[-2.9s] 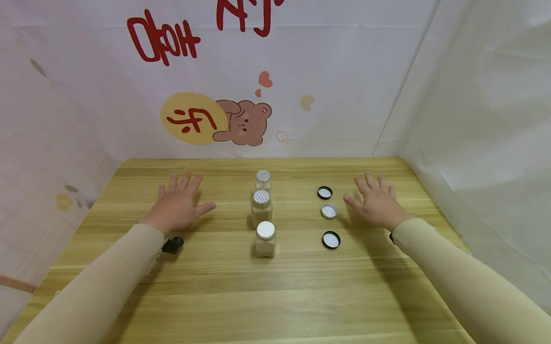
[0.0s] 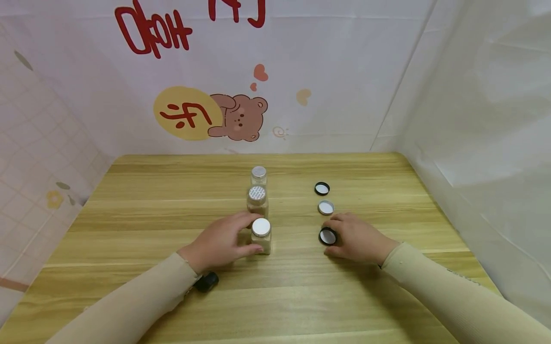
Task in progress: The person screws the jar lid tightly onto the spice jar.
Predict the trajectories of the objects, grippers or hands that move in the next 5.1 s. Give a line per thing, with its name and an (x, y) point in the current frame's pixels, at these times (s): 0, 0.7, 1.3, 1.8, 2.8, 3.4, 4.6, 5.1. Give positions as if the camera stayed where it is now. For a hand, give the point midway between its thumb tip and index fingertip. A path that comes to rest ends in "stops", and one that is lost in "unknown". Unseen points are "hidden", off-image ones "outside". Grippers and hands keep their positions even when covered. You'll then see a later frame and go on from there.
black jar lid with white liner: (327, 237) (327, 236) (322, 233) (313, 232) (294, 228) (284, 227) stops
right hand: (326, 241) (327, 240) (322, 238) (315, 236) (294, 231) (282, 230) (278, 230) (276, 231)

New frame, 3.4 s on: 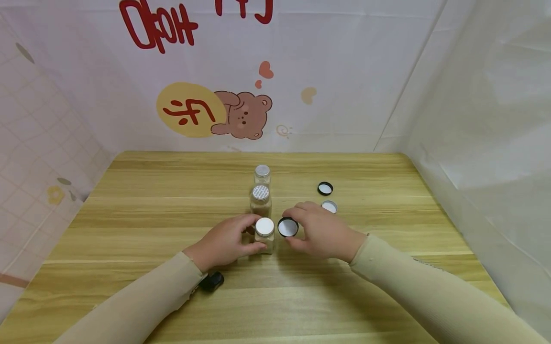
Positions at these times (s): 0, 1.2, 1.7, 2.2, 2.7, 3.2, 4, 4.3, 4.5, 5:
black jar lid with white liner: (288, 226) (285, 227) (284, 226) (281, 224) (279, 224) (274, 223) (268, 224) stops
right hand: (286, 230) (282, 230) (280, 231) (276, 230) (274, 230) (270, 230) (265, 231) stops

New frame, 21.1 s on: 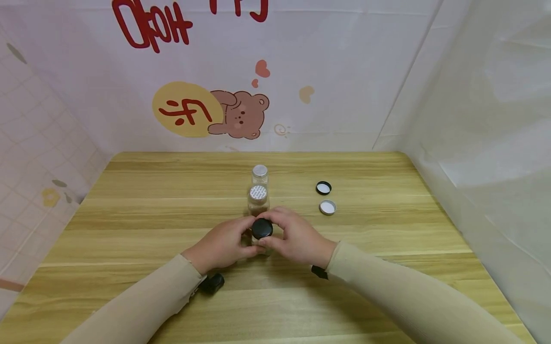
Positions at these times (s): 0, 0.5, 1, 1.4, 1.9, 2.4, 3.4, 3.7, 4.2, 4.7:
left hand: (265, 240) (266, 240) (265, 240) (265, 241) (264, 245) (245, 234) (241, 204) (245, 201) (251, 199) (255, 201)
right hand: (256, 234) (256, 235) (256, 235) (257, 234) (260, 232) (280, 225) (320, 192) (326, 185) stops

